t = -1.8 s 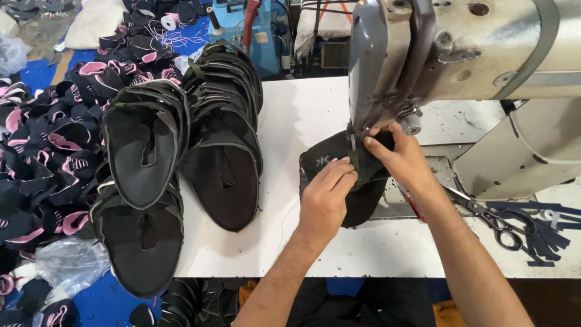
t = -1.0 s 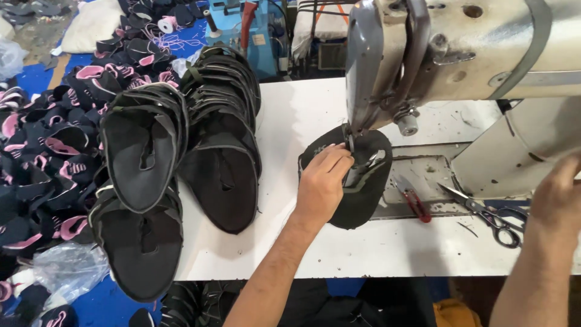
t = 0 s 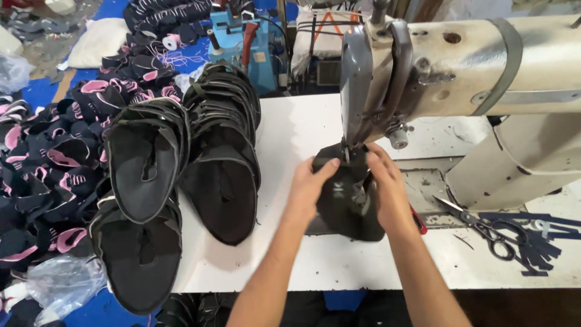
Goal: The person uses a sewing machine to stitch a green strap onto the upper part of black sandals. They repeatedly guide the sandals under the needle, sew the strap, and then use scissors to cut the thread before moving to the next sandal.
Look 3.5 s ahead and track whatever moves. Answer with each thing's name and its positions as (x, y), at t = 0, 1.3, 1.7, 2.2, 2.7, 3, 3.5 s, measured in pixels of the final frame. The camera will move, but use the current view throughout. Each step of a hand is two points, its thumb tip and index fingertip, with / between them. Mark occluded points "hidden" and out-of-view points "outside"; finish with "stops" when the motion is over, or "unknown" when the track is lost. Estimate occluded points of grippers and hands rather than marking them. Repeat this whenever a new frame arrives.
black sandal upper with green strap: (348, 193) (341, 185) (341, 184) (342, 184) (343, 180) (343, 182) (356, 169)
left hand: (336, 161)/(339, 161) (334, 163)/(332, 157) (336, 162)/(330, 159) (337, 162)/(332, 156) (335, 159)/(330, 153) (322, 155)/(323, 164) (332, 187)/(336, 187)
right hand: (378, 157)/(370, 142) (355, 215)/(361, 199) (345, 209)/(354, 179) (356, 209)/(370, 198) (360, 202)/(366, 199) (358, 201)/(362, 200) (379, 192)/(389, 164)

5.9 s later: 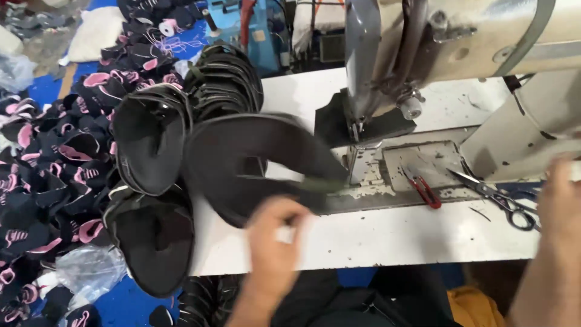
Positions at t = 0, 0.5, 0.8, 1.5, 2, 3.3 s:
black sandal upper with green strap: (356, 125) (356, 125) (356, 125) (356, 125) (356, 125) (331, 85)
black sandal upper with green strap: (263, 170) (310, 207) (313, 201) (354, 190) (350, 171) (341, 165)
left hand: (301, 211)/(294, 206) (343, 238)/(339, 213) (320, 228)/(317, 204) (354, 199)/(340, 168) (334, 148)/(330, 144) (343, 103)/(321, 75)
right hand: (542, 167)/(557, 147) (353, 236)/(359, 221) (358, 268)/(360, 262) (367, 184)/(373, 170) (365, 143)/(379, 132) (372, 113)/(364, 101)

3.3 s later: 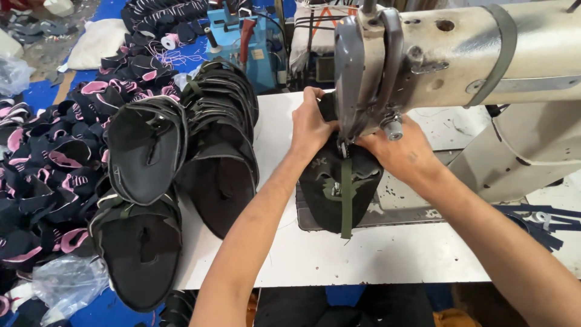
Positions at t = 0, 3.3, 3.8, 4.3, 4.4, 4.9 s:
red thread snips: hidden (389, 197) (380, 197) (376, 201) stops
right hand: (367, 136)/(360, 124) (392, 202)/(394, 192) (385, 203)/(386, 190) (405, 186)/(404, 179) (398, 169)/(393, 161) (353, 166)/(353, 139)

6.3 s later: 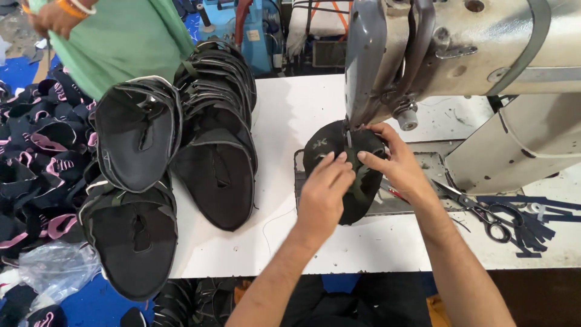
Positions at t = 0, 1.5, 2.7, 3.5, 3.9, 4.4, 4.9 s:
black sandal upper with green strap: (347, 170) (348, 182) (345, 170) (359, 174) (351, 174) (352, 153) (349, 136)
left hand: (343, 180)/(351, 172) (330, 132)/(331, 123) (305, 167)/(304, 165) (336, 191)/(342, 169) (337, 192)/(343, 175) (340, 171)/(339, 157) (341, 160)/(340, 144)
right hand: (362, 157)/(366, 131) (566, 176)/outside (554, 172)/outside (425, 190)/(438, 159) (366, 199)/(363, 176) (371, 178)/(366, 155) (385, 180)/(378, 148)

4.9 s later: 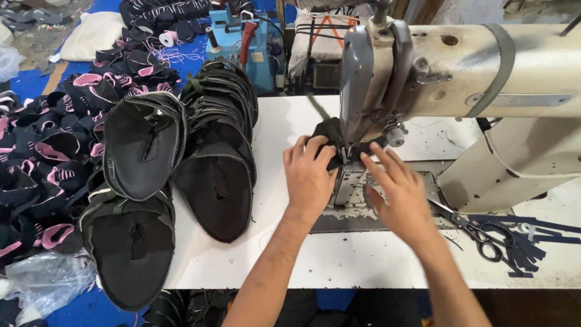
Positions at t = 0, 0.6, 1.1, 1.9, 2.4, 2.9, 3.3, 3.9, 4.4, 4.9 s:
black sandal upper with green strap: (343, 145) (326, 155) (325, 163) (327, 162) (327, 163) (329, 163) (328, 154) stops
left hand: (335, 168)/(334, 153) (347, 191)/(334, 170) (282, 171)/(282, 158) (332, 169)/(331, 164) (332, 169)/(331, 162) (326, 166)/(320, 152) (326, 155)/(319, 143) (324, 156)/(317, 145) stops
right hand: (377, 188)/(370, 156) (536, 187)/(569, 168) (480, 179)/(487, 166) (344, 199)/(342, 203) (346, 172)/(356, 151) (348, 172)/(356, 151) (361, 157)/(363, 144) (539, 185)/(562, 171) (529, 191)/(567, 164) (445, 187)/(453, 163)

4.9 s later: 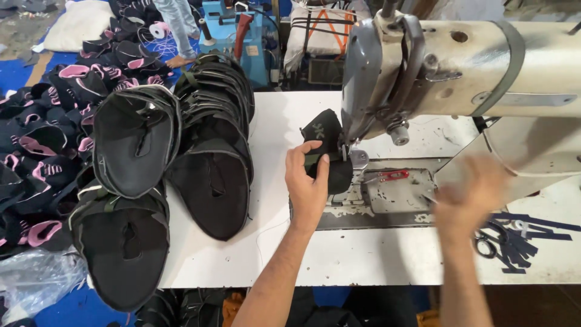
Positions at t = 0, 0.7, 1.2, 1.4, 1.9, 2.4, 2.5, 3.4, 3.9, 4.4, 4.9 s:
black sandal upper with green strap: (329, 153) (327, 156) (349, 175) (349, 177) (344, 174) (342, 171) (340, 168) (339, 165) (343, 164) (345, 169) (341, 188)
left hand: (324, 157)/(318, 145) (322, 137)/(311, 123) (335, 167)/(319, 158) (335, 173)/(325, 158) (345, 187)/(350, 184) (341, 189)/(347, 187) (339, 185)/(346, 182) (337, 173)/(343, 168) (334, 164)/(343, 161) (333, 169)/(341, 165) (331, 167)/(322, 165)
right hand: (447, 185)/(457, 162) (353, 202)/(360, 186) (373, 164)/(381, 154) (362, 173)/(372, 159) (362, 168)/(373, 159) (359, 163)/(368, 155) (358, 157)/(365, 150) (355, 145)/(362, 141) (376, 136)/(369, 136) (368, 189)/(383, 165) (386, 147)/(369, 139)

